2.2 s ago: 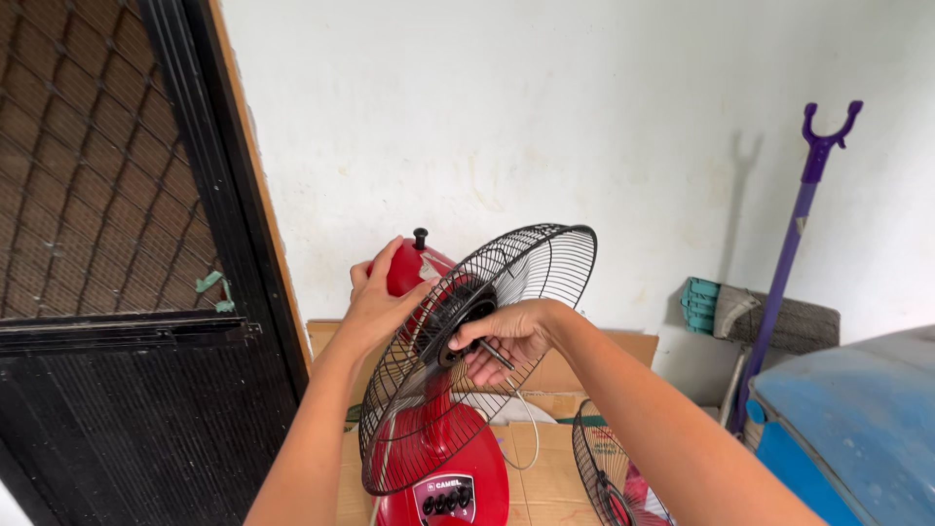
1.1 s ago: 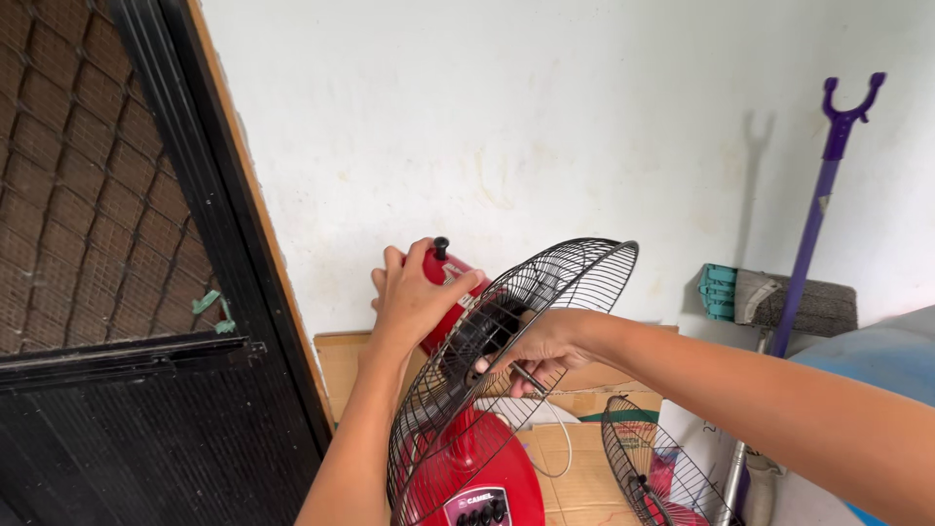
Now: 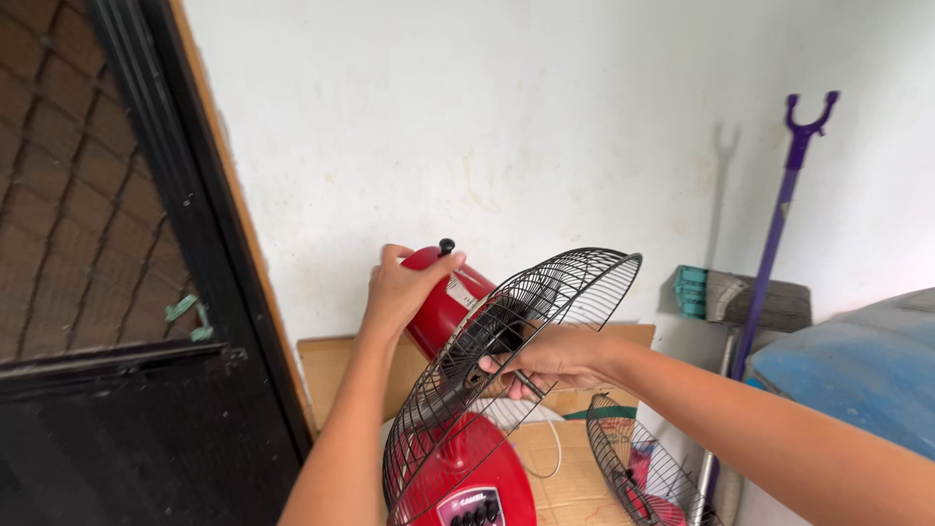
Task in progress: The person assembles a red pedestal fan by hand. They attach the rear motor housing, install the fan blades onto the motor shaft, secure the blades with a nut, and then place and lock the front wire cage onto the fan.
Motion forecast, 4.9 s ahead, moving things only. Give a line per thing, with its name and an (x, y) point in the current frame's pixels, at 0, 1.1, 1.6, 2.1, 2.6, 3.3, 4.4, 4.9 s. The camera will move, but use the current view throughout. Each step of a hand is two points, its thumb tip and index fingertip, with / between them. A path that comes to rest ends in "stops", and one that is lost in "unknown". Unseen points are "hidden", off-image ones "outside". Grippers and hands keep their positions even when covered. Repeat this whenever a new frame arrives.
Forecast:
left hand: (459, 259)/(411, 259) (431, 268)/(397, 289) stops
right hand: (480, 368)/(487, 375) (481, 365)/(495, 373) (482, 372)/(536, 356) (479, 371)/(539, 363) (486, 361)/(528, 334) (481, 358)/(528, 344) (486, 349)/(498, 380) (485, 349)/(495, 385)

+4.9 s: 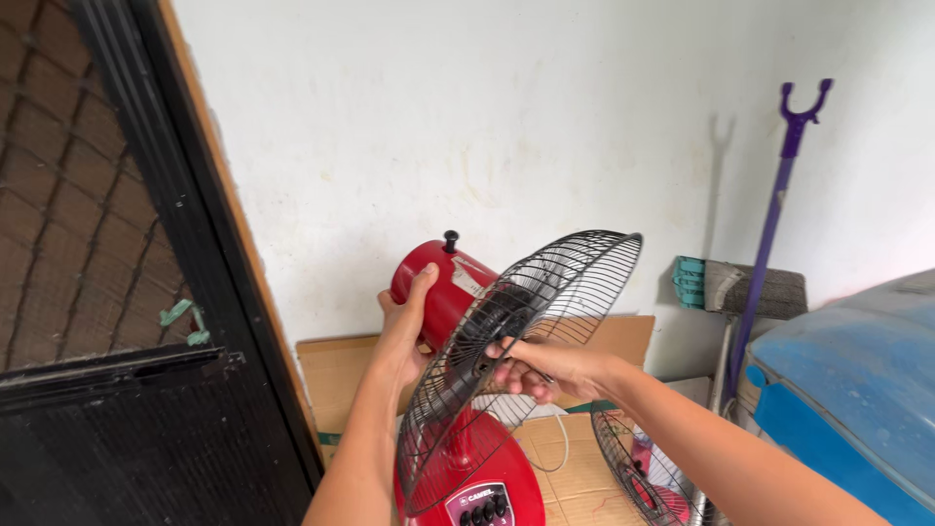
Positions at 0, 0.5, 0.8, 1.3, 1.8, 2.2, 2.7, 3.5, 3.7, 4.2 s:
red fan with black rear wire guard: (456, 368) (457, 365) (458, 364) (455, 363) (457, 364) (463, 379) (463, 379) (483, 369) (489, 365) (487, 374)
black guard locking ring: (501, 342) (502, 339) (502, 340) (502, 342) (501, 339) (519, 335) stops
left hand: (433, 267)/(407, 287) (434, 264)/(408, 284) (433, 262)/(410, 283) (431, 260)/(405, 280) (433, 263)/(405, 281) (384, 289)/(348, 277) (506, 456)/(433, 370) (423, 392)/(428, 327) (411, 367)/(435, 316) (402, 429)/(334, 388)
right hand: (492, 344)/(503, 379) (493, 354)/(498, 363) (487, 356)/(498, 365) (482, 356)/(492, 360) (495, 352)/(507, 352) (539, 397)/(534, 360) (556, 408)/(557, 363) (660, 246)/(664, 268) (665, 249)/(672, 273) (659, 283)/(674, 261)

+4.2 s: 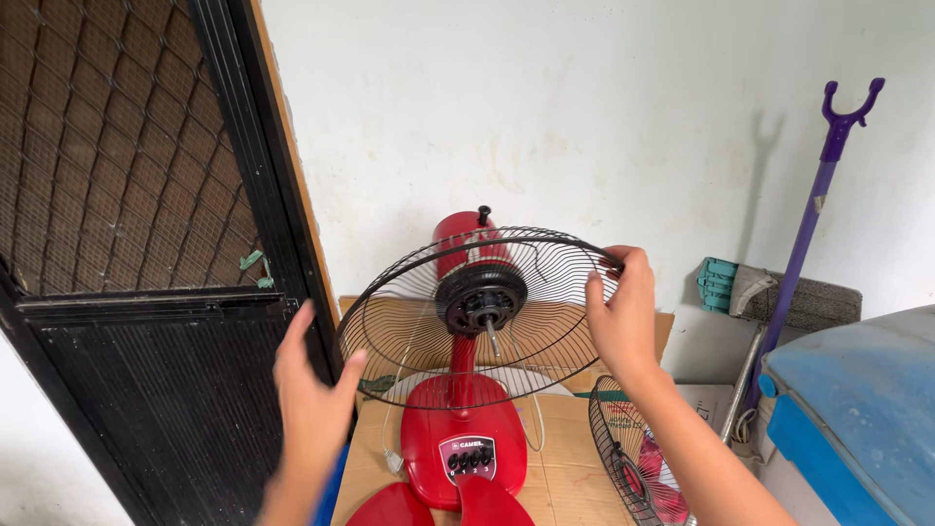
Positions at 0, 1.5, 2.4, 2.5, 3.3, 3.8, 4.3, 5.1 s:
red three-blade fan propeller: (444, 516) (419, 524) outside outside outside outside (432, 516) (464, 397)
small black blade cap nut: hidden (464, 498) (454, 489) (456, 489) outside outside hidden hidden
left hand: (356, 357)/(304, 315) (451, 496)/(459, 502) outside outside outside outside (381, 465)/(412, 455) (378, 409)/(391, 382)
right hand: (593, 272)/(611, 254) outside/(460, 485) (456, 502)/(459, 459) (458, 506)/(462, 461) outside (517, 507)/(518, 488) outside/(475, 457) (468, 414)/(515, 365)

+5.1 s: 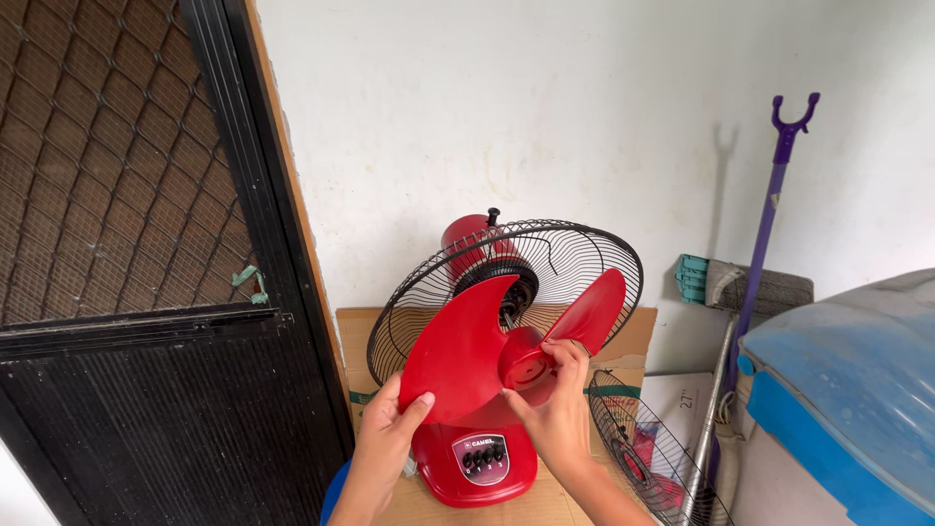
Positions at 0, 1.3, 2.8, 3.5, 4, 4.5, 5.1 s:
red fan with black rear wire guard: (466, 272) (466, 272) (456, 276) (449, 249) (457, 285) (457, 285) (452, 296)
red three-blade fan propeller: (524, 367) (520, 358) (514, 340) (520, 342) (512, 346) stops
left hand: (431, 393)/(435, 369) (414, 393)/(395, 360) (484, 255)/(463, 254) (481, 261)/(457, 253) (440, 234)/(467, 252) (505, 226)/(504, 243) (481, 250)/(482, 254)
right hand: (506, 393)/(549, 344) (507, 389)/(540, 344) (509, 374)/(534, 323) (501, 370)/(543, 326) (487, 360)/(540, 319) (487, 365)/(552, 313) (482, 370)/(545, 313)

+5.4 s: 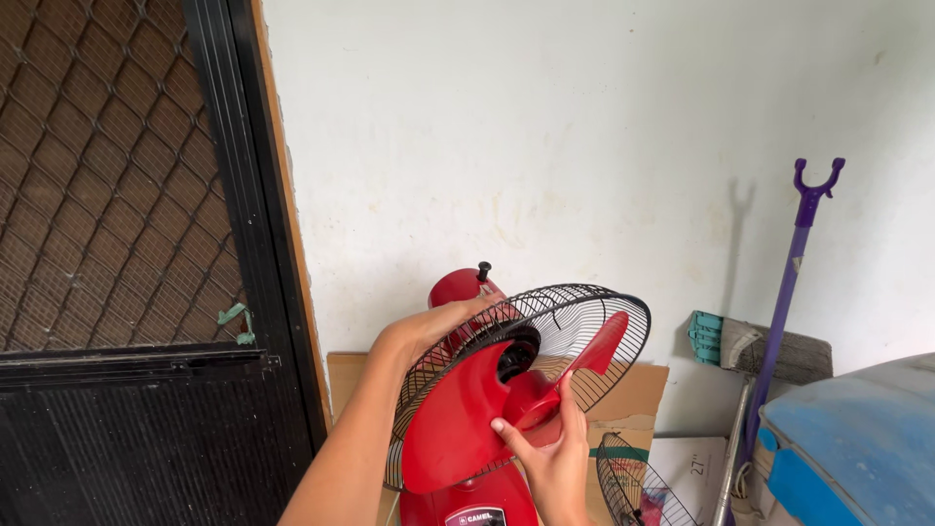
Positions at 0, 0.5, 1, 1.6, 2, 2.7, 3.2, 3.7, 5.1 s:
red fan with black rear wire guard: (462, 339) (465, 359) (472, 380) (472, 380) (472, 380) (473, 382) (466, 381) (463, 381) (467, 370)
red three-blade fan propeller: (530, 402) (543, 420) (562, 446) (589, 459) (571, 459) (578, 458) (551, 434) (546, 433) (540, 425)
left hand: (498, 293)/(512, 322) (505, 289)/(517, 320) (475, 260)/(480, 267) (484, 392)/(485, 411) (527, 400)/(535, 420) (531, 404)/(535, 422) (515, 414)/(523, 425) (504, 405)/(518, 417) (498, 373)/(526, 399)
right hand: (499, 422)/(568, 376) (512, 442)/(574, 412) (526, 478)/(583, 431) (563, 489)/(625, 431) (549, 491)/(604, 447) (554, 492)/(595, 479) (532, 464)/(564, 455) (523, 459)/(556, 452) (508, 459)/(569, 406)

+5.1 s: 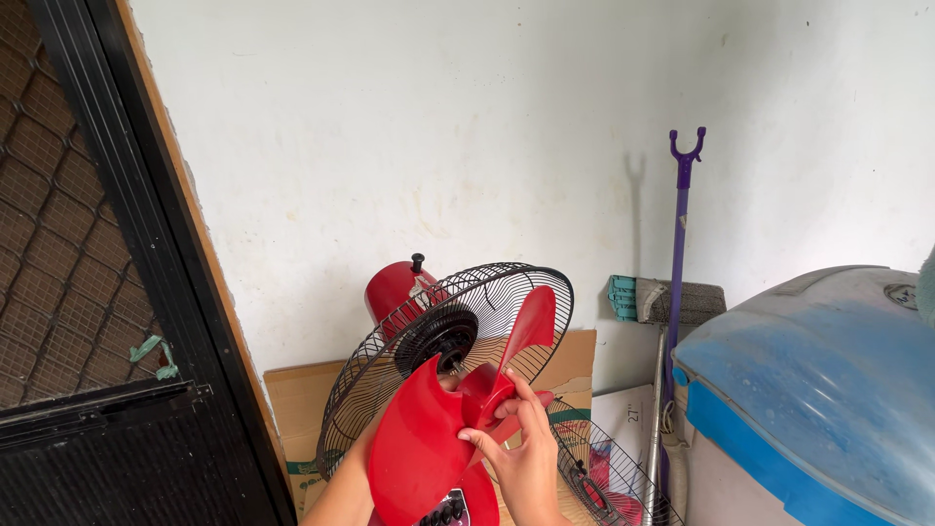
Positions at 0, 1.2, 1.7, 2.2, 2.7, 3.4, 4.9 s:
left hand: (439, 356)/(469, 377) (369, 286)/(400, 301) (403, 304)/(414, 318) (398, 308)/(419, 324) (403, 285)/(355, 252) (413, 292)/(373, 281) (413, 290)/(373, 280)
right hand: (459, 434)/(508, 375) (460, 430)/(514, 392) (461, 429)/(505, 377) (458, 430)/(500, 373) (456, 431)/(496, 370) (457, 426)/(497, 369) (454, 420)/(491, 361)

